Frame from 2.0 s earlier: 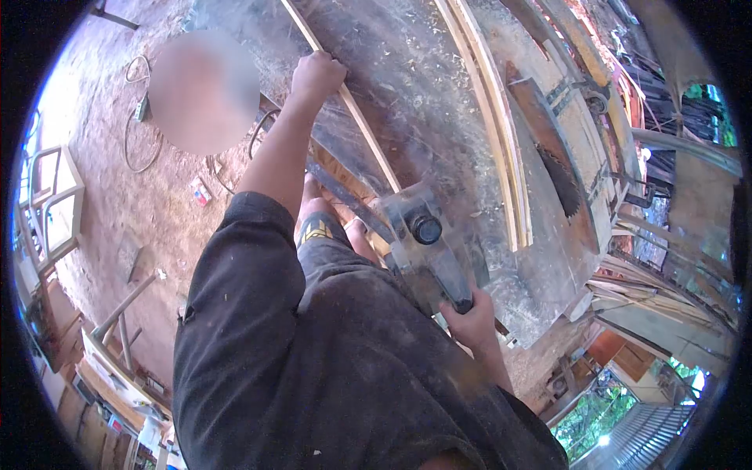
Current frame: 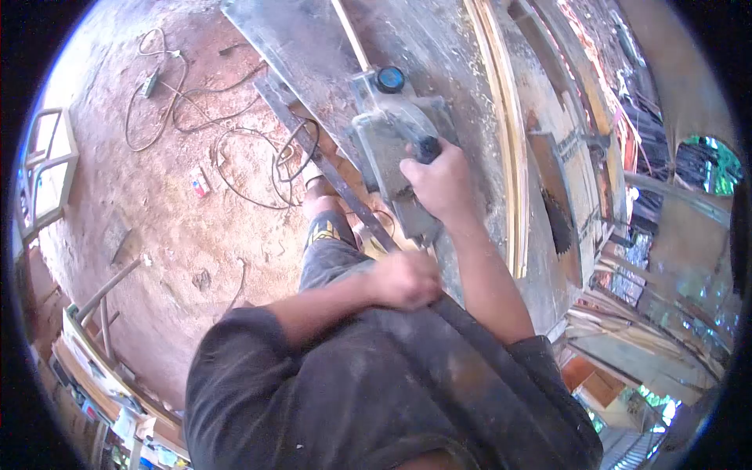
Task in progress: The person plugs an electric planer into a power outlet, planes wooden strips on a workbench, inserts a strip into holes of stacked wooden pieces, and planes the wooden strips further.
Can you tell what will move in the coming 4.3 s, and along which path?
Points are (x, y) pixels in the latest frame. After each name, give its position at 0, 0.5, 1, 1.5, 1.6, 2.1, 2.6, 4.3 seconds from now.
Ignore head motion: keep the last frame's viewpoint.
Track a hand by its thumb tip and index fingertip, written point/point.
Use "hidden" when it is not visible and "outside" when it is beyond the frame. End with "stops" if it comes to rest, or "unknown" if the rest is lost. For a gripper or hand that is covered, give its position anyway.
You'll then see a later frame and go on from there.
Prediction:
electric hand planer: (402, 139) (389, 107) (332, 4) outside outside (535, 310) (514, 342) (507, 325)
thin wooden strip: (360, 56) (353, 42) (389, 123) (383, 101) (391, 114) (390, 118) (395, 147) (500, 233)
left hand: (420, 282)/(423, 276) (453, 264)/(453, 259) (450, 270)/(462, 260) (451, 268)/(453, 262) (449, 269)/(445, 266) (315, 161)/(301, 180) (409, 155)/(402, 157) (334, 276)/(325, 272)
right hand: (410, 159)/(417, 151) (398, 123)/(407, 125) outside outside outside (535, 331)/(545, 317) (511, 364)/(520, 353) (294, 402)/(292, 398)

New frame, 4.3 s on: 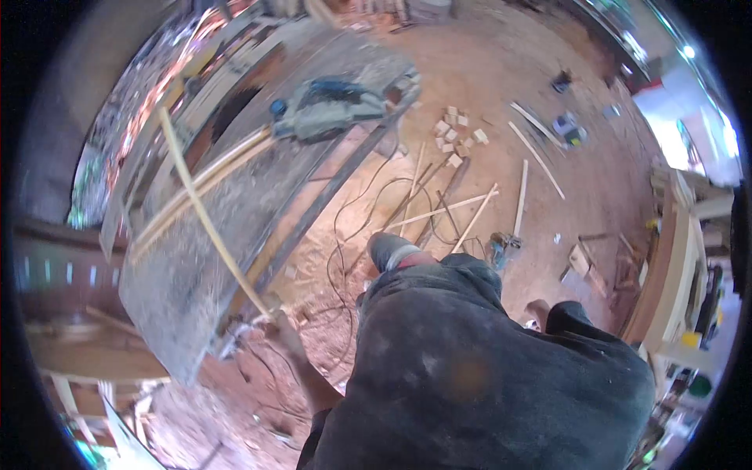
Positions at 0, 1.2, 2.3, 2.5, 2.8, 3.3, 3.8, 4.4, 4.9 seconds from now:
thin wooden strip: (200, 211) (559, 32) outside outside outside outside outside outside outside
left hand: (278, 308)/(281, 314) (501, 80)/(487, 87) outside outside outside outside outside outside outside
right hand: (526, 301)/(524, 302) (585, 28)/(577, 29) outside outside outside outside outside outside outside

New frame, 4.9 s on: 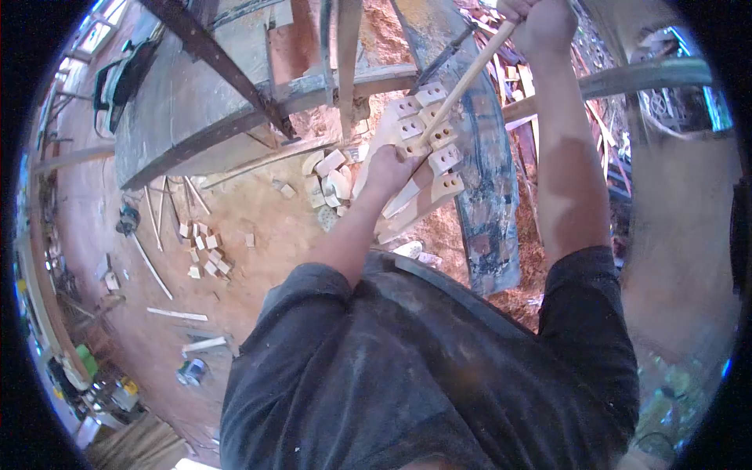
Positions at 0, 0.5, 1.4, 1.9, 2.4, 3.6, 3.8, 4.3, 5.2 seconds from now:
thin wooden strip: (493, 47) (486, 52) (482, 52) (593, 30) (526, 133) (501, 69) (501, 72) (496, 62) (490, 52)
left hand: (420, 153)/(402, 154) (417, 156)/(409, 160) (409, 165)/(411, 170) (408, 158)/(408, 166) (410, 157)/(407, 165) (452, 130)/(450, 128) (455, 129)/(454, 128) unknown
right hand: outside outside/(527, 9) (517, 13)/(486, 26) unknown

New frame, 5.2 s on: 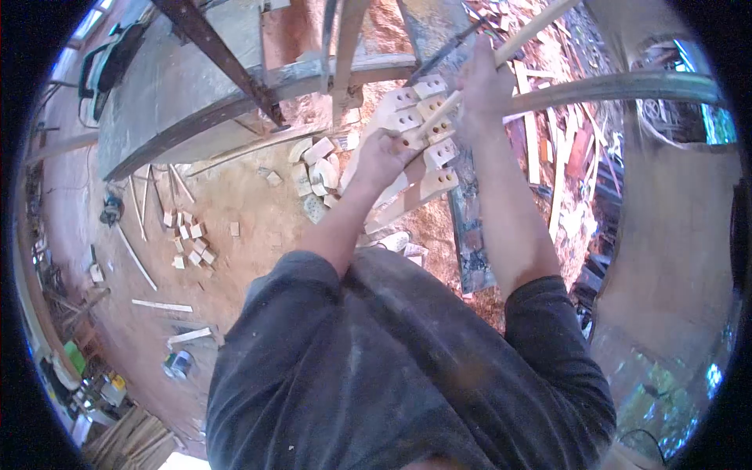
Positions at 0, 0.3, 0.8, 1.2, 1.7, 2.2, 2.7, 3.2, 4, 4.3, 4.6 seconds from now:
thin wooden strip: (503, 54) (528, 69) (547, 77) (563, 94) (568, 95) (567, 87) (550, 74) (645, 147) (204, 207) (170, 223) (181, 16)
left hand: (415, 150)/(401, 140) (414, 146)/(399, 139) (411, 148)/(398, 137) (405, 154)/(402, 142) (404, 150)/(397, 143) (401, 151)/(392, 144) (405, 156)/(399, 147) (406, 158)/(390, 134) (136, 282)/(142, 276) (102, 288)/(110, 285) (108, 248)/(118, 243)
right hand: (481, 35)/(476, 61) (492, 41)/(485, 69) (611, 37)/(595, 56) (518, 67)/(507, 98) (508, 53)/(496, 84) (503, 49)/(493, 71) (478, 50)/(474, 73) unknown

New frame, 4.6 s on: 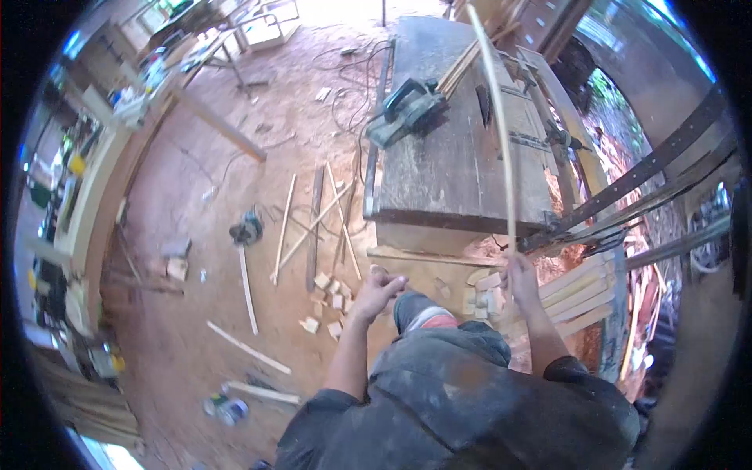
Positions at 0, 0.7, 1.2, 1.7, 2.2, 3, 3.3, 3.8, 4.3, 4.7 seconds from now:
electric hand planer: (408, 113) (408, 113) (407, 108) (412, 112) (417, 119) (414, 95) (402, 62) (400, 74) stops
thin wooden strip: (503, 135) (475, 115) (483, 155) stops
thin wooden strip: hidden (456, 71) (456, 71) (456, 71) (456, 71) (462, 77) (449, 68) (428, 61) stops
left hand: (402, 277)/(403, 278) (262, 259)/(264, 266) (263, 157)/(260, 163) (354, 88)/(349, 93) (453, 93)/(444, 101) (471, 54)/(467, 58) (462, 48)/(458, 50) (446, 38)/(445, 40) stops
right hand: (508, 256)/(503, 259) (458, 124)/(463, 125) (403, 97)/(414, 101) (406, 97)/(417, 105) (402, 110)/(415, 120) (411, 73)/(409, 87) (411, 38)/(402, 54) (397, 56)/(395, 66) (390, 54)/(387, 69) (392, 56)/(389, 67)

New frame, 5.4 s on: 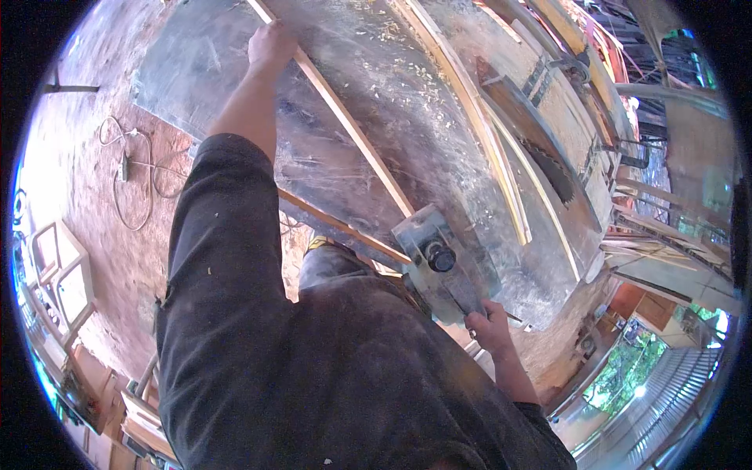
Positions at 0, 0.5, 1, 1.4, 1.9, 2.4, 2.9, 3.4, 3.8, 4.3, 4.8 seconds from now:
electric hand planer: (447, 269) (417, 224) (325, 103) (338, 132) (344, 134) (303, 78) outside outside (414, 132) (496, 301) (452, 288)
thin wooden strip: (335, 108) (329, 94) (309, 56) (315, 59) (300, 57) (284, 30) (334, 77) (331, 68) (295, 93) (352, 135) (358, 150)
left hand: (288, 33)/(285, 29) (288, 30)/(287, 29) (287, 29)/(284, 33) (295, 45)/(283, 48) (450, 251)/(449, 243) (442, 256)/(448, 246) (451, 257)/(460, 242) (450, 259)/(457, 245) (374, 283)/(355, 295) (304, 49)/(298, 56) (297, 61)/(294, 59)
right hand: (468, 314)/(463, 305) (432, 263)/(435, 262) (330, 99)/(346, 130) (340, 155)/(355, 137) (351, 157)/(362, 139) (307, 87)/(314, 79) outside outside (428, 153)/(432, 134) (501, 334)/(508, 321) (464, 333)/(468, 319)

